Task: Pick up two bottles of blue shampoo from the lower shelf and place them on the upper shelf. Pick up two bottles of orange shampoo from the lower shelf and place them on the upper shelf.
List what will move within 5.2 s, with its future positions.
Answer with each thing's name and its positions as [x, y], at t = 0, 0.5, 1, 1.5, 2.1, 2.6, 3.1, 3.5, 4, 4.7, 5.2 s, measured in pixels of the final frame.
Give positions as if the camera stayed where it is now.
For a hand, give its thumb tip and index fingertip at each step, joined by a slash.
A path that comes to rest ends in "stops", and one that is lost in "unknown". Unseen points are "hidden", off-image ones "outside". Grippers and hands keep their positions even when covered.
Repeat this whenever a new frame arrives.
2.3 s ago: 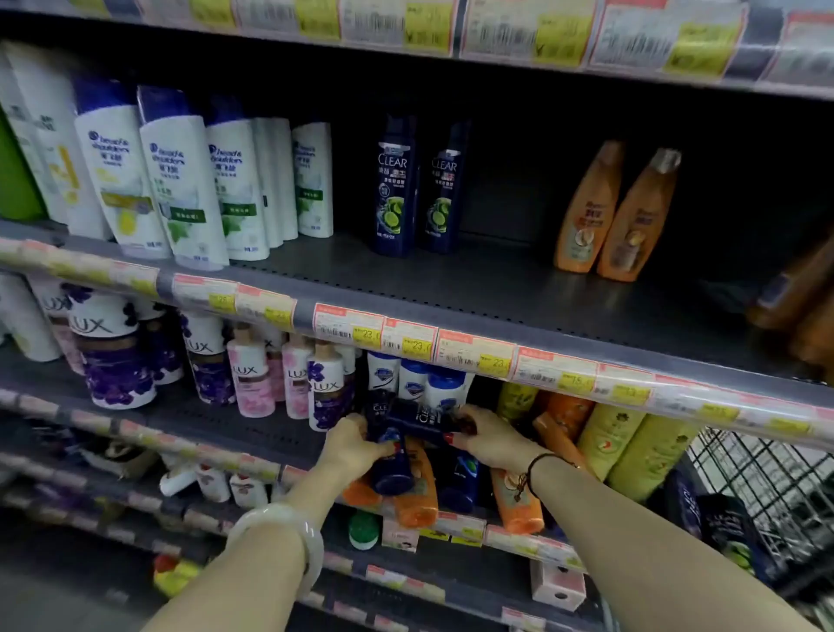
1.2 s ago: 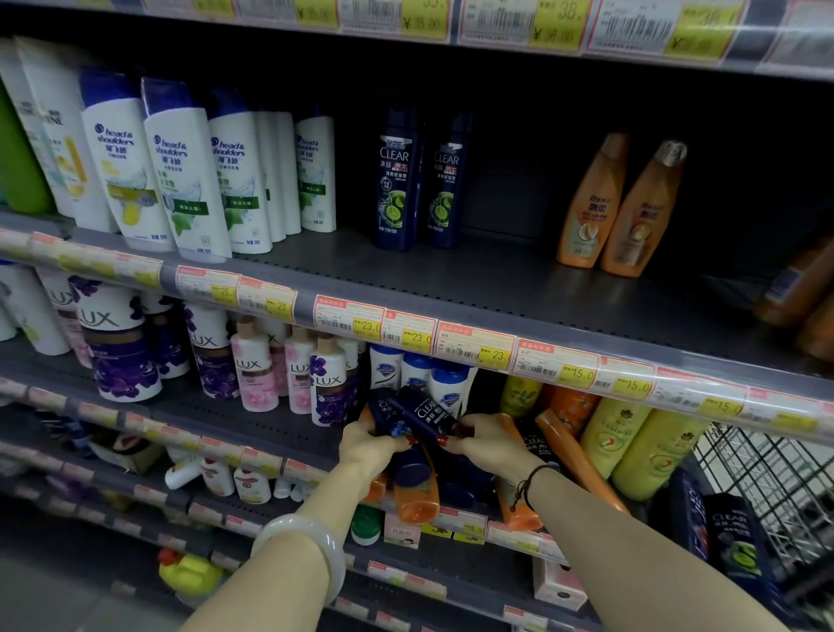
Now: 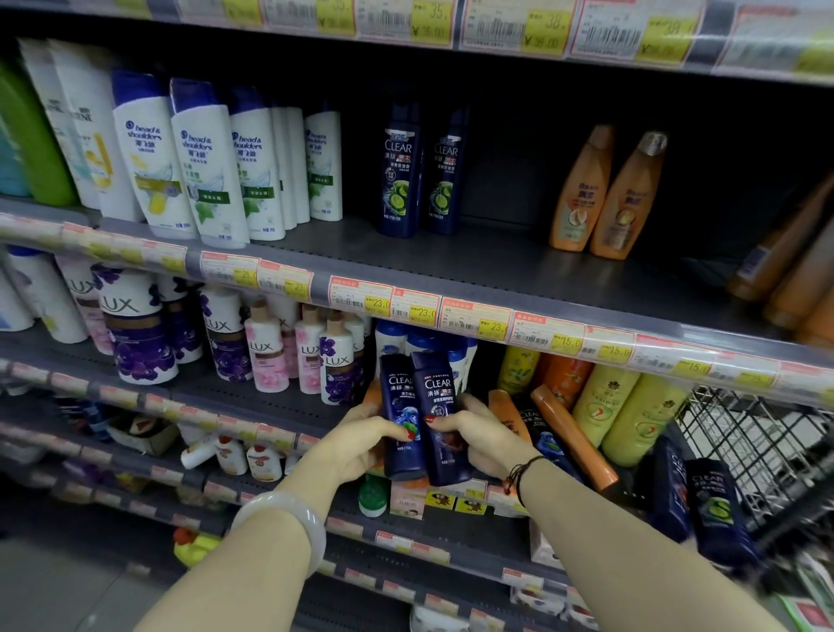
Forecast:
dark blue Clear shampoo bottle with blue-green emblem: [401, 417] [401, 416] [388, 406] [388, 310] [397, 198] [393, 195] [401, 194] [400, 193] [399, 188] [399, 181] [399, 181]
dark blue Clear shampoo bottle with red emblem: [440, 417] [449, 422] [440, 420] [453, 321] [462, 198] [445, 197] [444, 194] stops
left hand: [410, 443]/[409, 413] [410, 450]/[412, 406] [385, 447]/[393, 386] [386, 348]/[396, 287] [396, 225]/[407, 167] [387, 212]/[395, 163] [396, 202]/[401, 167] [397, 202]/[399, 170] [382, 211]/[377, 186] [403, 269]/[413, 243] [377, 362]/[387, 337]
right hand: [426, 427]/[434, 402] [437, 440]/[436, 402] [424, 452]/[422, 394] [429, 351]/[433, 297] [433, 228]/[447, 173] [417, 218]/[440, 172] [421, 210]/[441, 171] [418, 209]/[443, 179] [433, 223]/[463, 207] [446, 278]/[453, 257] [431, 372]/[445, 349]

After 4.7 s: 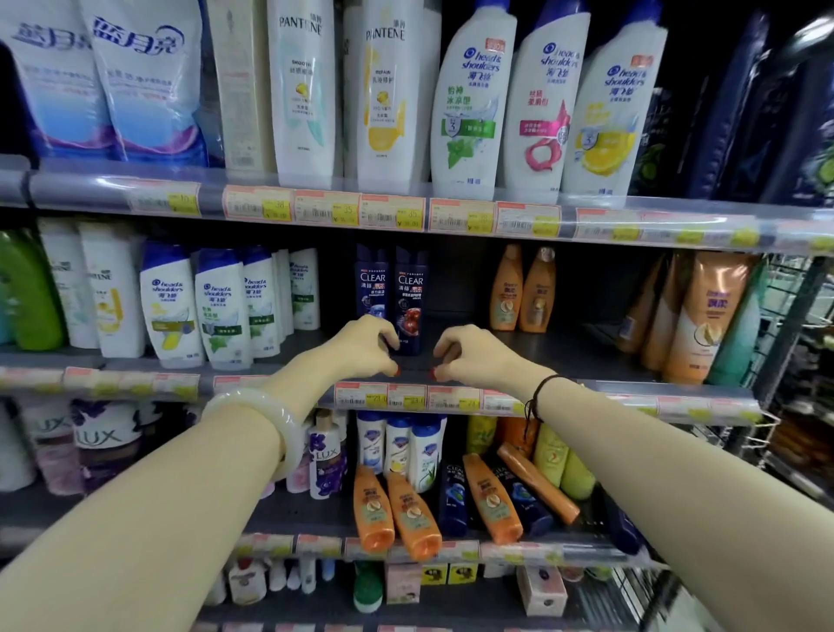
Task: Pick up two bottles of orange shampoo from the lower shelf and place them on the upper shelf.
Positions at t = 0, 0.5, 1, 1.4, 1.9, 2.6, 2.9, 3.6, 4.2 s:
orange Rejoice shampoo bottle: [373, 510] [373, 510] [373, 510] [371, 512] [374, 518] [368, 525] [368, 527] [369, 508] [375, 503]
left hand: [399, 371]/[400, 348] [388, 449]/[389, 426] [375, 492]/[371, 468] [376, 517]/[368, 497] [379, 507]/[366, 485] [378, 516]/[357, 489] [377, 519]/[359, 489] [376, 512]/[376, 495] [379, 512]/[373, 481]
right hand: [432, 374]/[432, 355] [433, 449]/[438, 428] [423, 496]/[426, 468] [408, 509]/[410, 486] [408, 506]/[411, 496] [391, 516]/[404, 499] [398, 515]/[410, 490] [400, 502]/[408, 485] [410, 505]/[414, 485]

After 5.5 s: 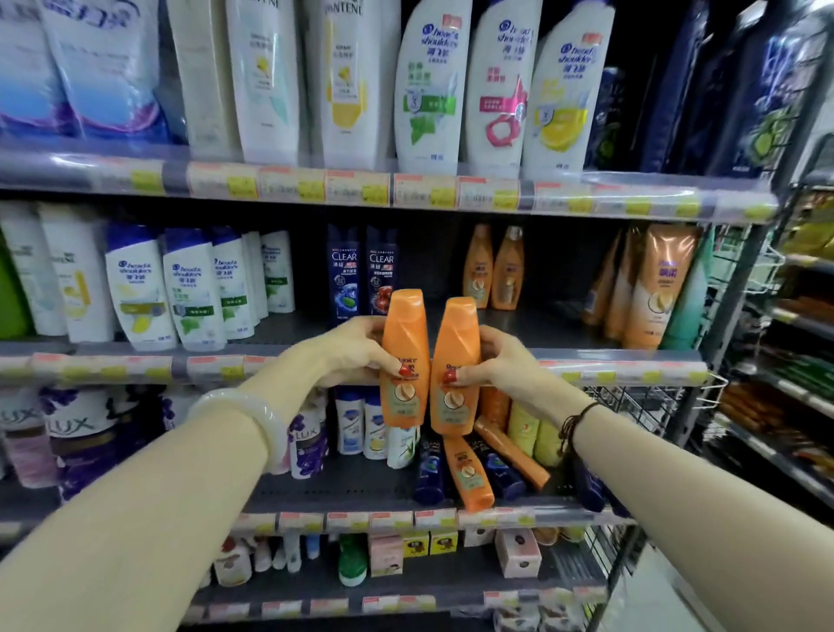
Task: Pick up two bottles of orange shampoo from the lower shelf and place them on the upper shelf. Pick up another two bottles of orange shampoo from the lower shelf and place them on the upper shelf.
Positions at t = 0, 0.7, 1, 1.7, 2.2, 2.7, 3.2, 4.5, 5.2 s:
orange Rejoice shampoo bottle: [405, 358] [457, 289] [484, 288] [495, 281] [491, 278] stops
orange Rejoice shampoo bottle: [455, 366] [505, 291] [527, 290] [531, 280] [526, 278] stops
left hand: [402, 376]/[412, 341] [456, 307]/[461, 271] [486, 303]/[479, 268] [494, 304]/[484, 274] [488, 303]/[478, 275] [491, 296]/[474, 278] [505, 316]/[499, 304] [511, 433]/[506, 413] [482, 470]/[462, 455]
right hand: [450, 380]/[454, 342] [498, 305]/[506, 271] [519, 300]/[527, 271] [529, 300]/[529, 276] [525, 304]/[525, 280] [524, 300]/[528, 288] [549, 318]/[547, 301] [538, 423]/[527, 413] [525, 454]/[524, 444]

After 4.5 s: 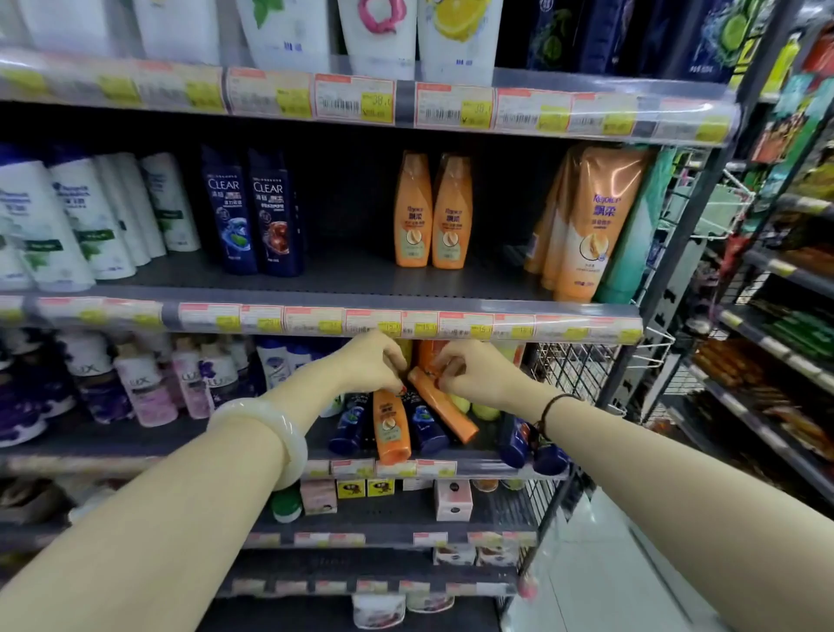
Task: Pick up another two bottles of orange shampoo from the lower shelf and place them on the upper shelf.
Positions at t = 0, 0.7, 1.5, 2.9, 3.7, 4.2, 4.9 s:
orange Rejoice shampoo bottle: [391, 422] [392, 421] [395, 424] [399, 415] [399, 408] [395, 344] [419, 228]
orange Rejoice shampoo bottle with cap sticker: [442, 404] [439, 404] [441, 410] [447, 414] [443, 414] [448, 354] [473, 231]
left hand: [404, 391]/[408, 369] [394, 425]/[380, 409] [407, 430]/[384, 409] [413, 433]/[401, 414] [402, 438]/[401, 391] [399, 377]/[401, 335] [432, 255]/[423, 211]
right hand: [436, 381]/[431, 370] [441, 411]/[446, 399] [455, 407]/[453, 404] [440, 422]/[452, 407] [428, 441]/[436, 396] [431, 382]/[438, 326] [455, 252]/[472, 209]

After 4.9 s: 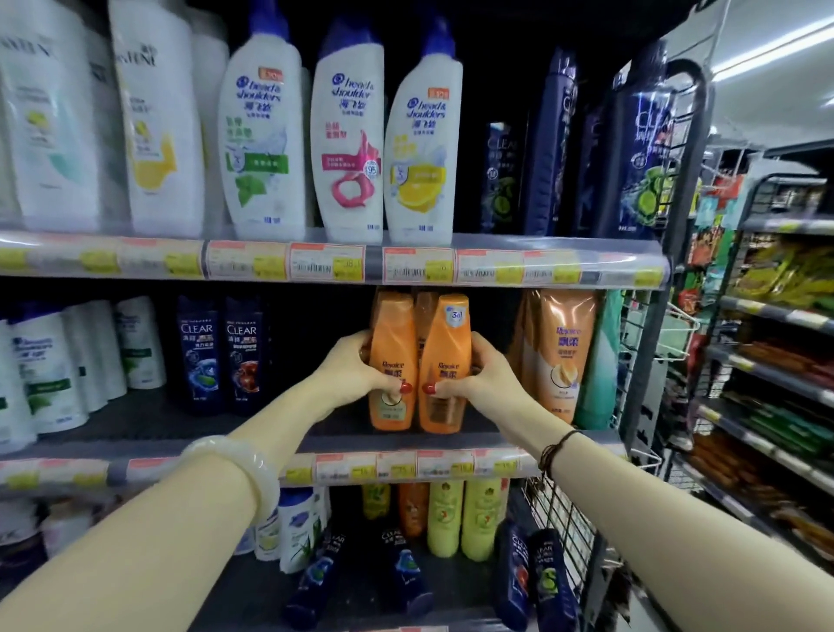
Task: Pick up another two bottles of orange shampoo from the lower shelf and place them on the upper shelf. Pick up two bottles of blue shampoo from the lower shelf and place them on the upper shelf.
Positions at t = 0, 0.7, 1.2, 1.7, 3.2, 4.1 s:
dark blue Clear shampoo bottle with blue-green emblem: [317, 579] [317, 579] [317, 579] [317, 579] [322, 574] [339, 575]
left hand: [406, 393]/[396, 347] [400, 377]/[384, 343] [401, 380]/[379, 348] [377, 434]/[377, 408] [330, 581]/[324, 547] [346, 577]/[331, 555]
right hand: [429, 390]/[443, 345] [420, 376]/[438, 343] [426, 382]/[448, 357] [421, 446]/[423, 425] [391, 571]/[407, 551] [391, 572]/[403, 561]

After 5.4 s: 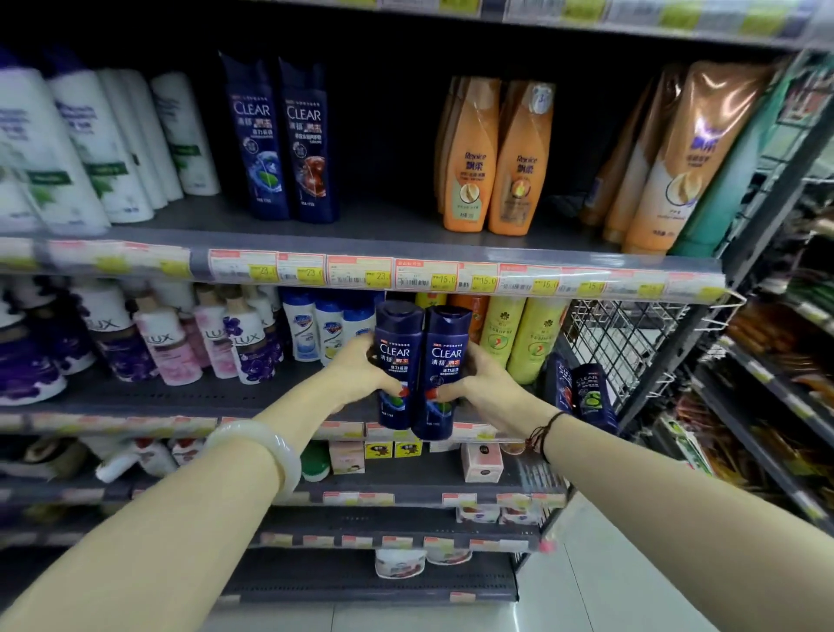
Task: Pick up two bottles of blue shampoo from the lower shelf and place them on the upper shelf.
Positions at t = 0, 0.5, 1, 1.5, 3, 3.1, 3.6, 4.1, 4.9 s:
dark blue Clear shampoo bottle with blue-green emblem: [397, 365] [370, 316] [316, 166] [246, 149] stops
dark blue Clear shampoo bottle with blue-green emblem: [442, 373] [423, 330] [387, 164] [307, 143] [306, 154] stops
left hand: [403, 396]/[401, 352] [378, 345]/[377, 290] [330, 213]/[327, 143] [260, 188]/[249, 129] [264, 178]/[241, 136] [265, 177]/[243, 138] [266, 191]/[246, 160] [406, 249]/[406, 223] [584, 365]/[589, 339]
right hand: [431, 402]/[434, 349] [413, 364]/[417, 302] [373, 204]/[385, 136] [295, 176]/[310, 120] [291, 170]/[316, 142] [292, 173]/[316, 142] [330, 185]/[347, 174] [438, 244]/[440, 224] [611, 356]/[614, 342]

